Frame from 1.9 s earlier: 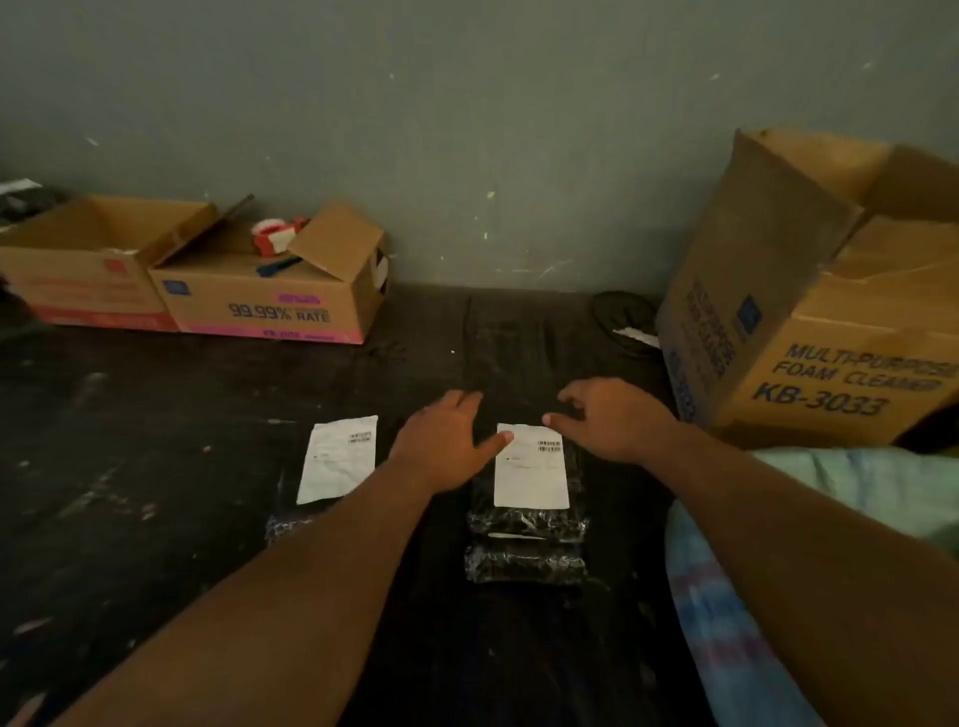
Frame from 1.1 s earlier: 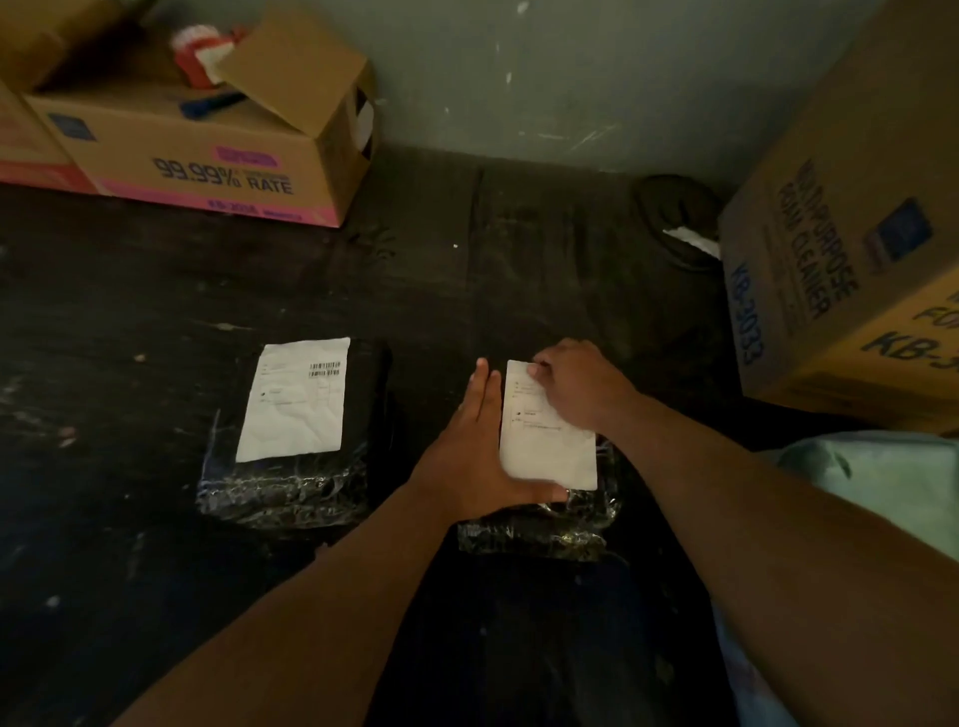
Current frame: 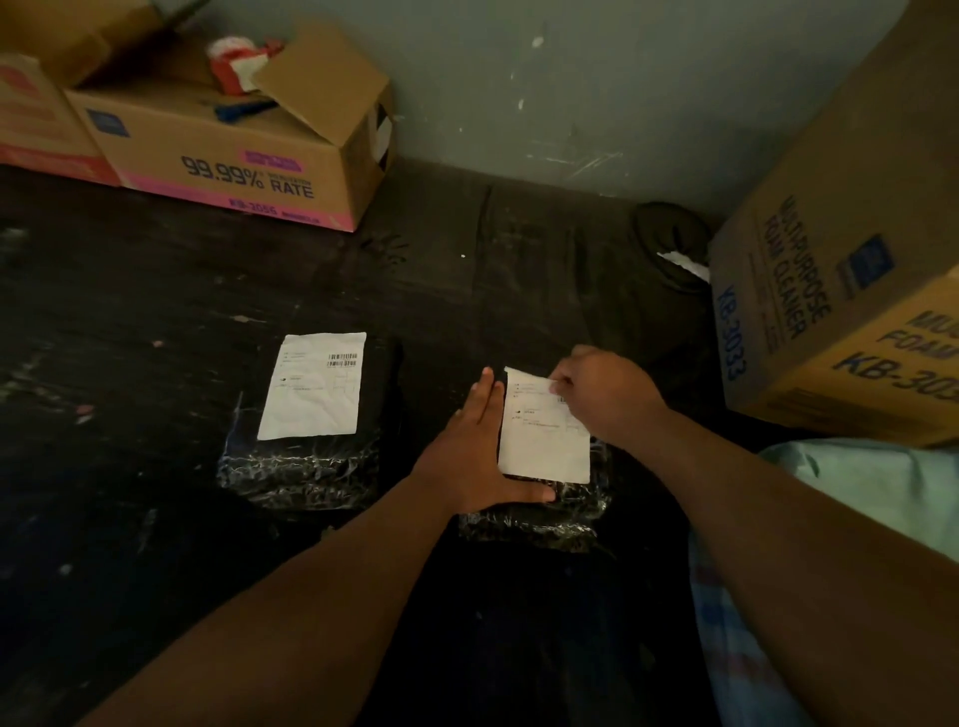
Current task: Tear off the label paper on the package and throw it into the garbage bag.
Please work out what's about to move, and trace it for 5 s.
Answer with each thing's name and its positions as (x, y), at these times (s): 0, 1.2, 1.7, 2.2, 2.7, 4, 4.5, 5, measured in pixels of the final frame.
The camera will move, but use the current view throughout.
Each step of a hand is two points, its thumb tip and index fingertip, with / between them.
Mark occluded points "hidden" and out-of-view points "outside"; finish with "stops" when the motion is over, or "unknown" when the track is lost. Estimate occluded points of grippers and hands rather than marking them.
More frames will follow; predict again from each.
white paper shipping label: (544, 429) (551, 437) (563, 440) (633, 415) (890, 535) outside outside outside
left hand: (552, 496)/(503, 374) (552, 500)/(507, 389) (545, 497)/(499, 392) (548, 499)/(505, 389) (795, 586)/(736, 518) outside/(909, 558) outside/(911, 557) (918, 625)/(844, 502)
right hand: (553, 379)/(551, 379) (577, 395)/(564, 388) (602, 399)/(589, 395) (684, 378)/(666, 364) outside outside outside outside

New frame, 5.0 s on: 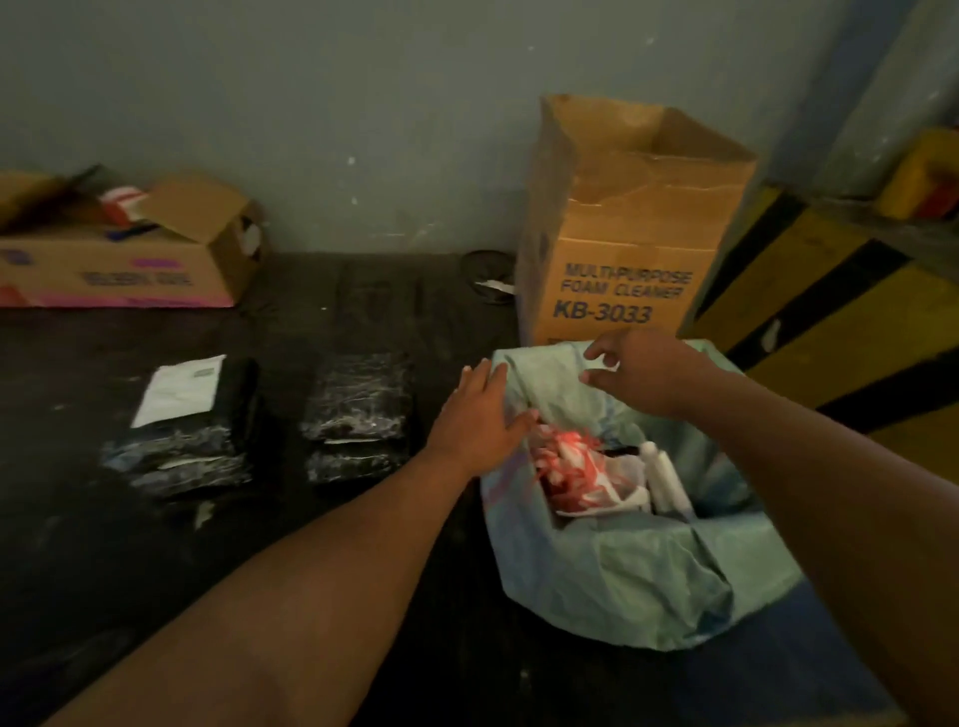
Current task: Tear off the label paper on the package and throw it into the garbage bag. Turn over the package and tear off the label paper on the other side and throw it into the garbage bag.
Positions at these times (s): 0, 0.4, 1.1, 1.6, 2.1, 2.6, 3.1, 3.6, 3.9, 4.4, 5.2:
black plastic-wrapped package: (360, 396) (360, 396) (350, 392) (347, 406) (333, 548) (348, 585) (360, 605) stops
left hand: (532, 409)/(498, 361) (336, 443)/(301, 410) (311, 524)/(289, 482) (307, 530)/(287, 488) (265, 604)/(251, 556) (264, 609)/(253, 560) (272, 554)/(263, 545) (343, 453)/(313, 409) (362, 447)/(322, 390) stops
right hand: (580, 376)/(587, 359) (397, 384)/(410, 365) (355, 389)/(392, 367) (353, 401)/(379, 374) (341, 553)/(368, 511) (347, 604)/(379, 551) (378, 516)/(382, 522) (356, 426)/(367, 410) (357, 392)/(365, 382) (347, 384)/(360, 388) (363, 381)/(356, 371)

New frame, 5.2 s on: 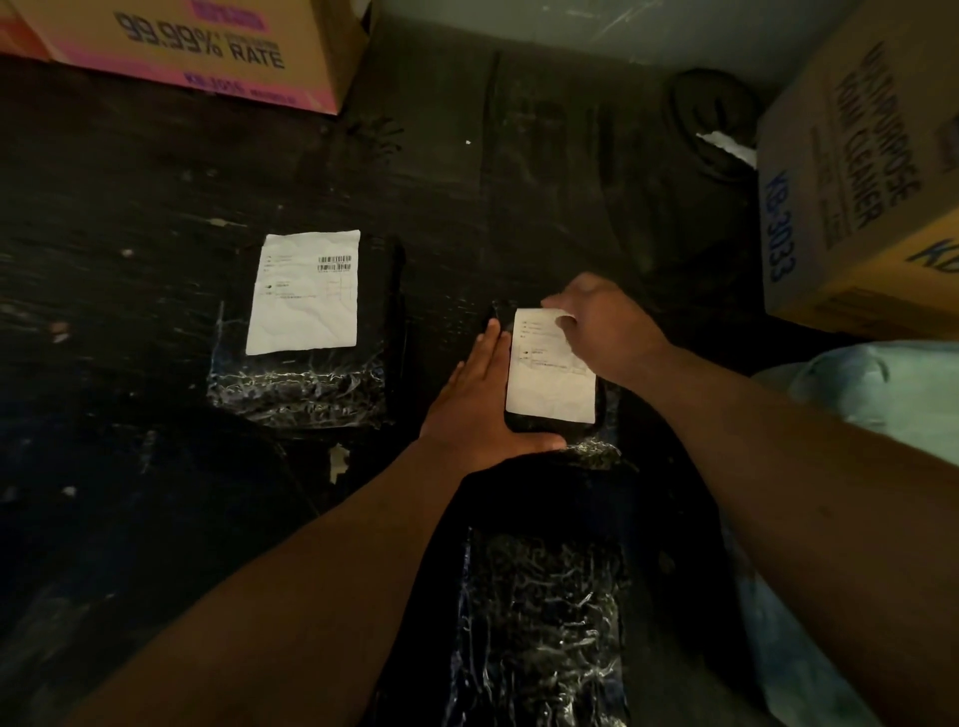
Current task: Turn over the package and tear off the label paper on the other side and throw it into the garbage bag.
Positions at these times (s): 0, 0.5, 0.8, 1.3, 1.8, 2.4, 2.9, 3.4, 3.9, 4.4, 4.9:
white paper shipping label: (550, 367) (551, 369) (549, 375) (549, 389) (552, 407) (566, 428) (599, 432) (709, 381) outside outside outside
left hand: (565, 442)/(502, 325) (557, 445)/(496, 325) (558, 447)/(496, 325) (556, 452)/(500, 329) (556, 452)/(502, 330) (553, 453)/(501, 332) (551, 455)/(501, 332) (551, 464)/(496, 345) (863, 509)/(791, 386) outside/(915, 437) outside/(926, 447)
right hand: (563, 315)/(547, 291) (562, 321)/(561, 319) (566, 327)/(557, 323) (579, 345)/(565, 347) (582, 363)/(576, 363) (603, 385)/(592, 382) (657, 365)/(639, 357) (777, 330)/(732, 300) outside outside outside

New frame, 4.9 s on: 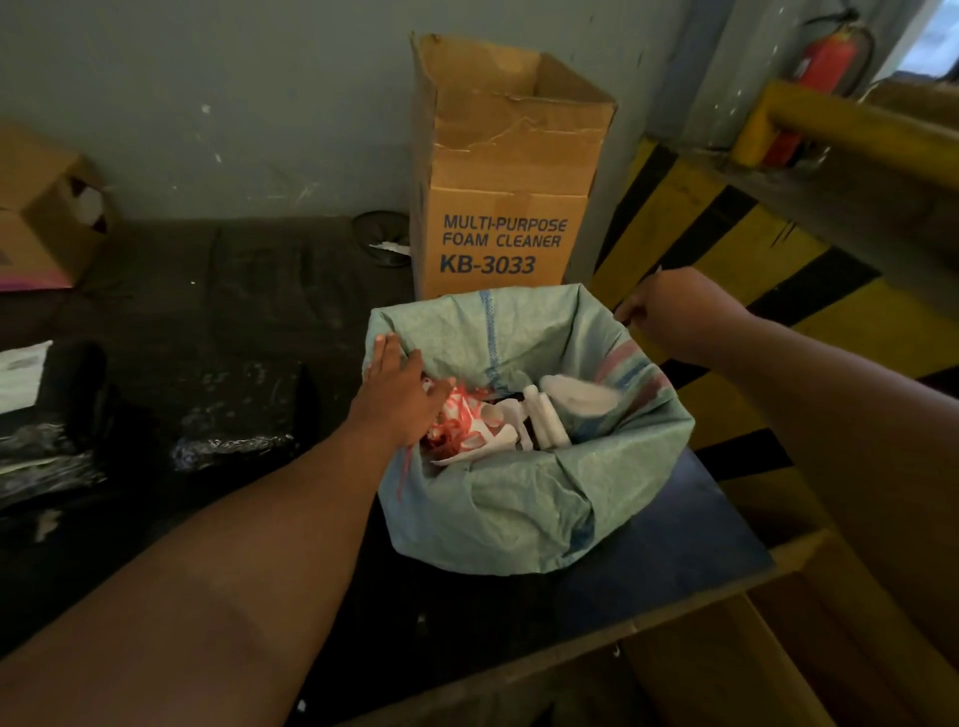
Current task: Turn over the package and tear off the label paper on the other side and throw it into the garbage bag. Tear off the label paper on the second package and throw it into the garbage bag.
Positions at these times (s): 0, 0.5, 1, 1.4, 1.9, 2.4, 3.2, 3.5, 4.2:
left hand: (450, 378)/(414, 344) (412, 377)/(380, 340) (193, 445)/(139, 413) (219, 416)/(195, 379) (230, 429)/(206, 384) stops
right hand: (643, 314)/(615, 312) (486, 330)/(494, 334) (231, 387)/(238, 387) (211, 401)/(211, 403) (213, 414)/(207, 407) (212, 417)/(208, 408) (210, 419)/(204, 408) (212, 421)/(206, 416) (245, 387)/(252, 369)

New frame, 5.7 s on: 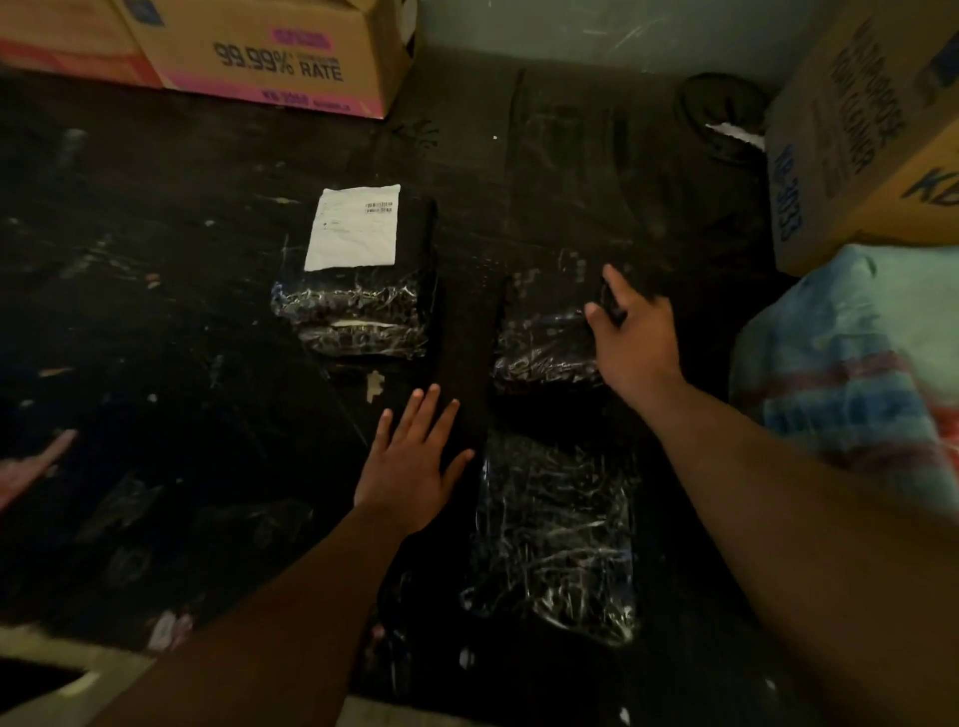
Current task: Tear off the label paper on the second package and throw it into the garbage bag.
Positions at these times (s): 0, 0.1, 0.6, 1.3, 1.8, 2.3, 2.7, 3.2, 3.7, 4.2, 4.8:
black plastic-wrapped package: (559, 322) (555, 326) (568, 475) (563, 501) (578, 503) stops
white paper shipping label: (354, 226) (354, 226) (354, 226) (354, 226) (354, 226) (354, 226) (354, 226) (361, 238) (339, 234) (317, 230) (294, 199)
left hand: (467, 448)/(451, 396) (462, 467)/(446, 410) (458, 545)/(434, 475) (456, 552)/(433, 483) (395, 455)/(346, 375) (344, 297)/(288, 208) (344, 302)/(308, 198) (341, 309)/(300, 198) (342, 306)/(306, 202) (342, 311)/(314, 211) (342, 307)/(318, 208)
right hand: (595, 302)/(614, 267) (602, 304)/(621, 267) (637, 476)/(659, 423) (599, 529)/(635, 454) (524, 402)/(550, 364) (330, 220)/(357, 199) (350, 191)/(364, 182) (343, 184)/(340, 188) (324, 182)/(328, 189) (305, 179)/(308, 182) (267, 130)/(273, 137)

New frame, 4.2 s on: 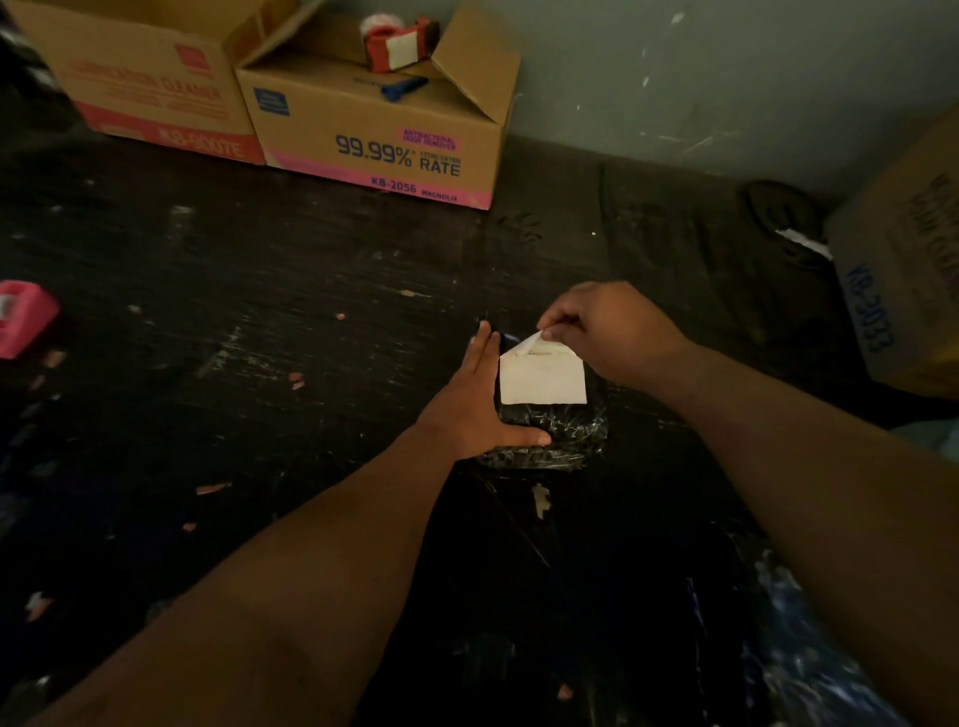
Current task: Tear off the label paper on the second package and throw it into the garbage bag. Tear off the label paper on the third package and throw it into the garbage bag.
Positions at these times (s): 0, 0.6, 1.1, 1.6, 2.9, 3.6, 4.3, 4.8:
white paper shipping label: (541, 372) (558, 360) (582, 348) (656, 280) outside outside hidden hidden
left hand: (545, 442)/(494, 332) (551, 441)/(501, 331) (552, 434)/(511, 353) (551, 437)/(510, 351) outside outside (928, 511)/(852, 424) (557, 441)/(499, 374)
right hand: (544, 330)/(537, 327) (558, 307)/(550, 306) (587, 290)/(569, 283) (665, 260)/(655, 226) outside outside outside (656, 435)/(642, 413)

